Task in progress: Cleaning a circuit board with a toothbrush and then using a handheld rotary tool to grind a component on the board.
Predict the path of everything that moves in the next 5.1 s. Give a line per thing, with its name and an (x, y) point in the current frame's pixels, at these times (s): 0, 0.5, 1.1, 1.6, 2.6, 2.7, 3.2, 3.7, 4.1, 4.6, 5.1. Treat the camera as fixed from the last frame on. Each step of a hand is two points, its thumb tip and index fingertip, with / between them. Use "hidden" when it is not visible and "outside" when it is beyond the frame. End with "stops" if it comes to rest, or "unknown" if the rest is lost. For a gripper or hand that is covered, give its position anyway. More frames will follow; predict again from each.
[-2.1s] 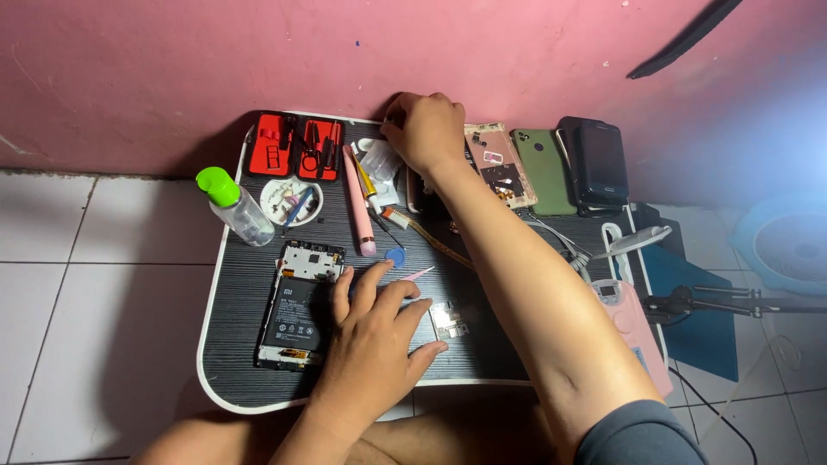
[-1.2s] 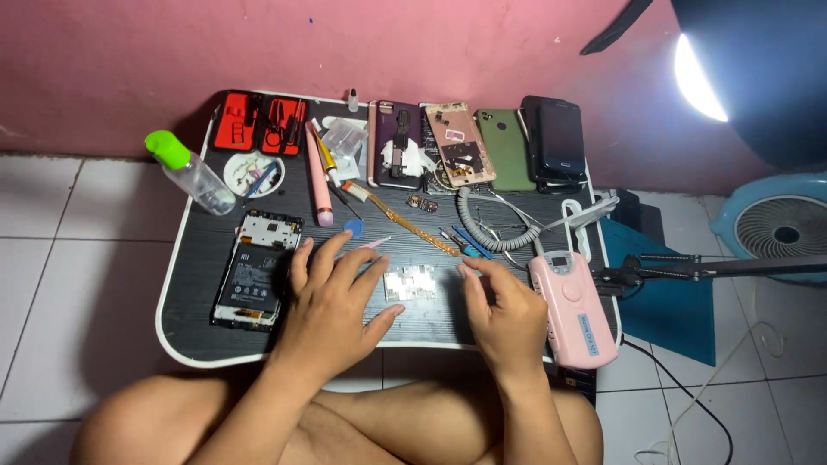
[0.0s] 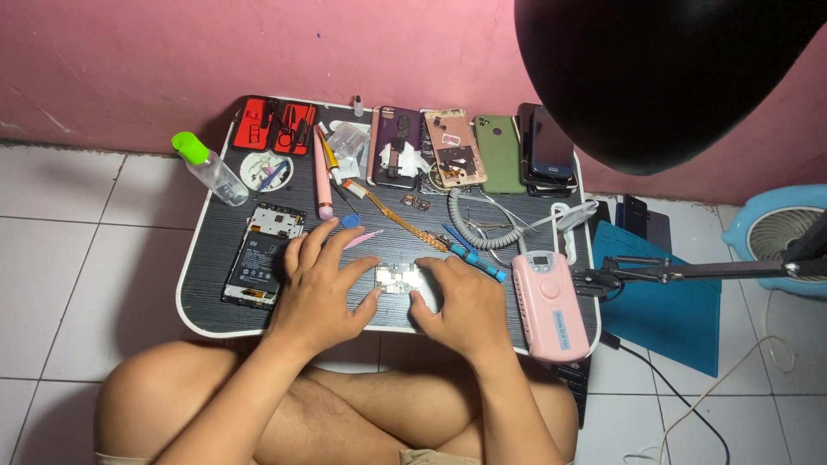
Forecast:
silver rotary tool handpiece: (576, 214) (576, 214) (574, 205) (625, 217) (432, 352) (430, 351) (425, 337) (430, 341) stops
left hand: (377, 293)/(375, 263) (377, 299)/(375, 266) (387, 308)/(375, 267) (387, 316)/(377, 266) (446, 379)/(459, 358) (443, 376)/(456, 355) (438, 359)/(449, 340) (441, 362)/(452, 339) (441, 363)/(452, 339) (447, 367)/(458, 344) (448, 371)/(458, 345)
right hand: (413, 294)/(420, 265) (405, 302)/(416, 269) (571, 219)/(576, 199) (620, 209)/(625, 206) (567, 313)/(564, 284) (563, 300)/(557, 272) (555, 294)/(555, 282) stops

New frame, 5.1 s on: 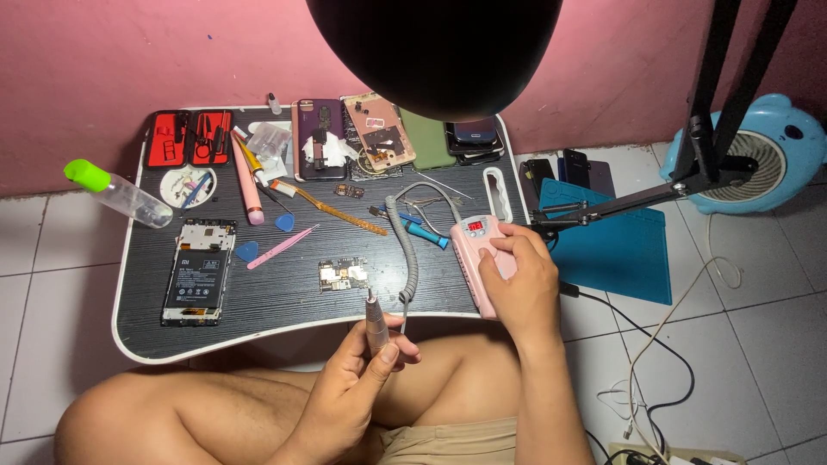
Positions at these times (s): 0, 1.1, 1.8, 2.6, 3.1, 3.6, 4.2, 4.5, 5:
small phone circuit board: (342, 274) (342, 274) (342, 274) (342, 274) (342, 274) (342, 274) (342, 274) (342, 274) (326, 263)
silver rotary tool handpiece: (376, 328) (378, 333) (379, 333) (376, 311) (394, 315) (393, 315) (429, 281) (446, 278) (403, 300)
left hand: (391, 350)/(401, 324) (392, 354)/(405, 328) (393, 354)/(406, 328) (407, 330)/(410, 309) (383, 320)/(401, 298) (383, 322)/(397, 295) (350, 331)/(352, 306) (332, 298)/(320, 262) (323, 291)/(304, 240)
right hand: (488, 254)/(493, 244) (488, 256)/(487, 243) (488, 250)/(496, 234) (430, 342)/(410, 304) (427, 339)/(421, 315) (425, 342)/(419, 315) (421, 300)/(427, 264) (419, 266)/(414, 250) (376, 290)/(383, 272)

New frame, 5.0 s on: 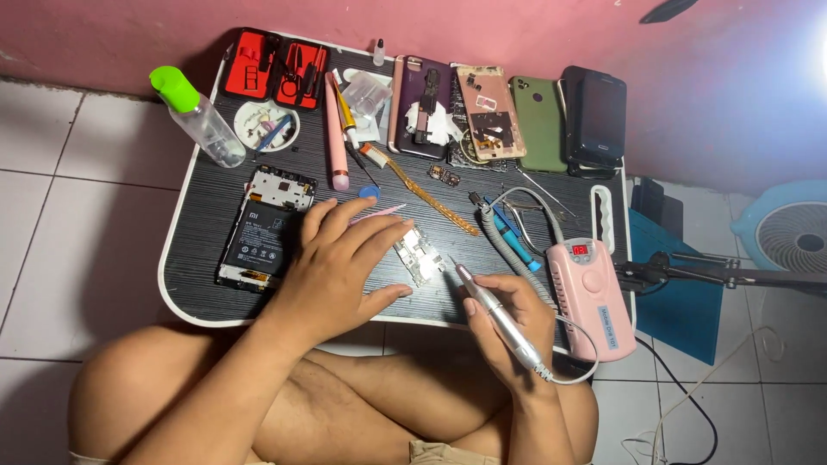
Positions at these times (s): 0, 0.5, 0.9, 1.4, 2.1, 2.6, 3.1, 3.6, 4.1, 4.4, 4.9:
silver rotary tool handpiece: (500, 320) (493, 336) (493, 333) (484, 337) (493, 336) stops
left hand: (410, 288)/(407, 226) (417, 293)/(420, 227) (422, 291)/(432, 227) (414, 285)/(428, 234) (421, 280)/(430, 246) stops
right hand: (470, 301)/(479, 281) (462, 313)/(478, 300) (461, 312)/(474, 301) (447, 317)/(464, 304) (457, 310)/(465, 299) stops

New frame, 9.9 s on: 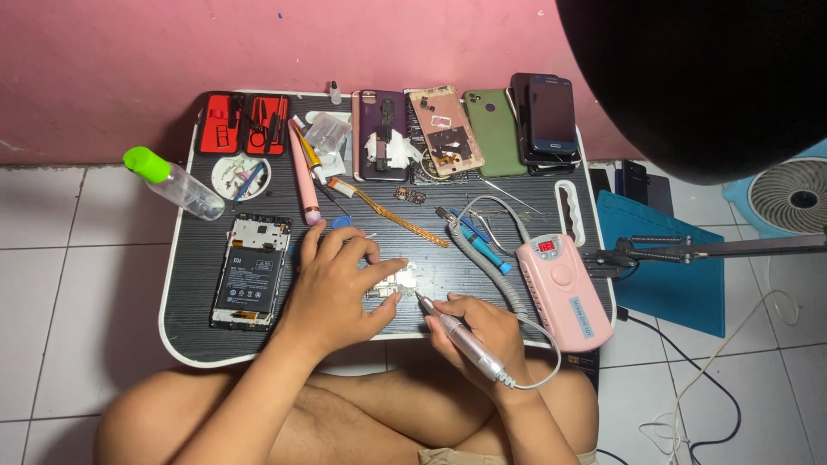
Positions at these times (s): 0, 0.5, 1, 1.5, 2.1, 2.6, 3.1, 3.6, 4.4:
silver rotary tool handpiece: (465, 340) (466, 339) (468, 340) (475, 334) (475, 327) stops
right hand: (430, 321)/(439, 309) (431, 319)/(440, 307) (431, 322)/(440, 310) (436, 315)/(443, 309) (437, 303)/(441, 294) stops

